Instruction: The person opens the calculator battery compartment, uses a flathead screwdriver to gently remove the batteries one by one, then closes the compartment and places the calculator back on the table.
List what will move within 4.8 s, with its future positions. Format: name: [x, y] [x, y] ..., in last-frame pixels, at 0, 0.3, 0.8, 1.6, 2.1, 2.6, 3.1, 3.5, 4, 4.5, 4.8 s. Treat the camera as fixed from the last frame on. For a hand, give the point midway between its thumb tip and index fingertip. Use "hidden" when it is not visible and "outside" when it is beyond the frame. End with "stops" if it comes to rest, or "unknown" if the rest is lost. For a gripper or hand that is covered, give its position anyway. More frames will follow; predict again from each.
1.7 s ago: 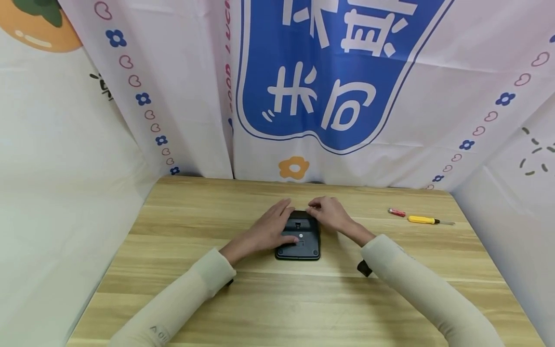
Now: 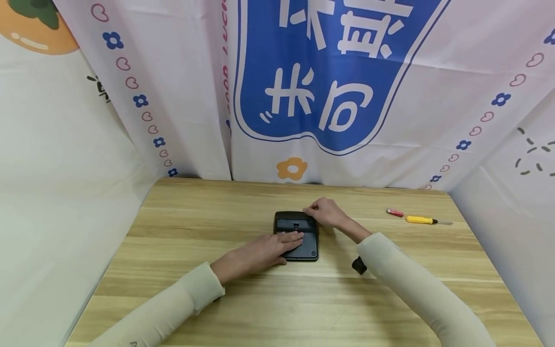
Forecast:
black calculator: [296, 236] [296, 236] [296, 235] [298, 225] [295, 214] [293, 209] [293, 204] [295, 199] [297, 196] [297, 200] [297, 204]
left hand: [288, 252] [287, 252] [286, 250] [288, 241] [284, 223] [282, 215] [279, 210] [278, 205] [280, 204] [282, 202] [281, 207]
right hand: [298, 213] [300, 214] [298, 212] [307, 206] [309, 202] [309, 200] [310, 194] [308, 188] [307, 186] [307, 189] [306, 190]

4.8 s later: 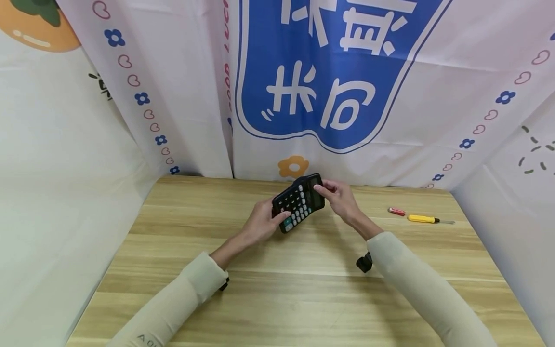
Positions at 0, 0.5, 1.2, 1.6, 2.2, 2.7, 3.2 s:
black calculator: [298, 202] [301, 209] [302, 217] [303, 221] [300, 226] [299, 229] hidden
left hand: [282, 205] [282, 213] [282, 228] [282, 235] [277, 242] [274, 243] unknown
right hand: [307, 189] [302, 187] [293, 195] [290, 198] [284, 203] [280, 207] unknown

